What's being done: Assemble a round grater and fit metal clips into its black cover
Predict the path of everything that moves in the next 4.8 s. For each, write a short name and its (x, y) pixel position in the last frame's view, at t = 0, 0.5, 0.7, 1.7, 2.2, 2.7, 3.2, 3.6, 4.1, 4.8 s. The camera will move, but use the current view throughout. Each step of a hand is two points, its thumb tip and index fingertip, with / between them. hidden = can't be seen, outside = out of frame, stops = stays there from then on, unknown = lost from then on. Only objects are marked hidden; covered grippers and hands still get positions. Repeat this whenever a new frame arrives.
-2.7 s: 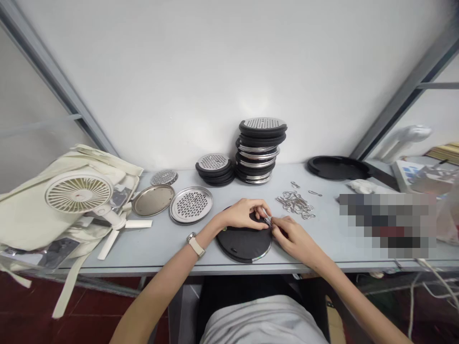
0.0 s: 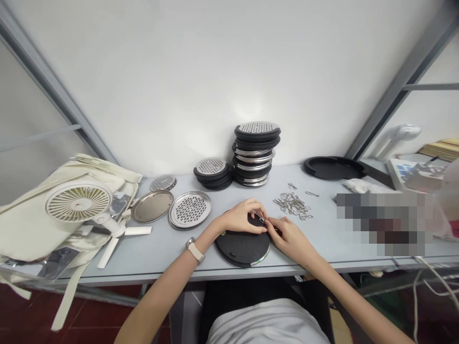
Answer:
right hand: (267, 223)/(267, 235) (268, 226)/(270, 238) (268, 226)/(269, 236) (270, 228)/(274, 239) (268, 225)/(267, 234) (270, 225)/(271, 238) (270, 227)/(275, 242) stops

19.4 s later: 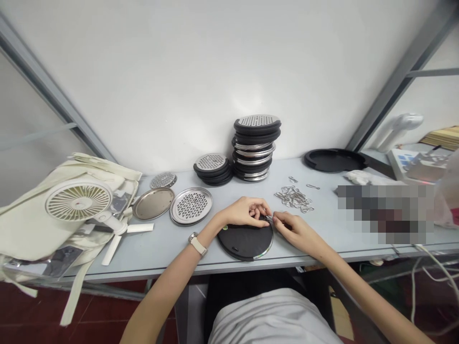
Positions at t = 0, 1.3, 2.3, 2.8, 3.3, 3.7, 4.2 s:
left hand: (268, 226)/(270, 216) (269, 226)/(271, 216) (269, 226)/(271, 217) (268, 227)/(270, 216) (268, 226)/(270, 215) (269, 227)/(263, 213) (269, 227)/(261, 214)

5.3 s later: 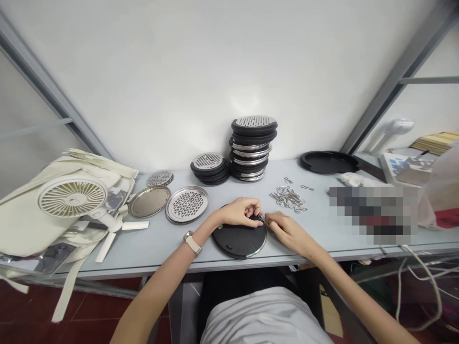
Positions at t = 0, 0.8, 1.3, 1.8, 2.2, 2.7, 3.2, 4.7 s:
left hand: (263, 227)/(257, 216) (263, 227)/(262, 213) (263, 226)/(265, 206) (262, 226)/(266, 208) (262, 226)/(265, 209) (263, 226)/(265, 210) (264, 229)/(267, 213) (263, 230)/(264, 218)

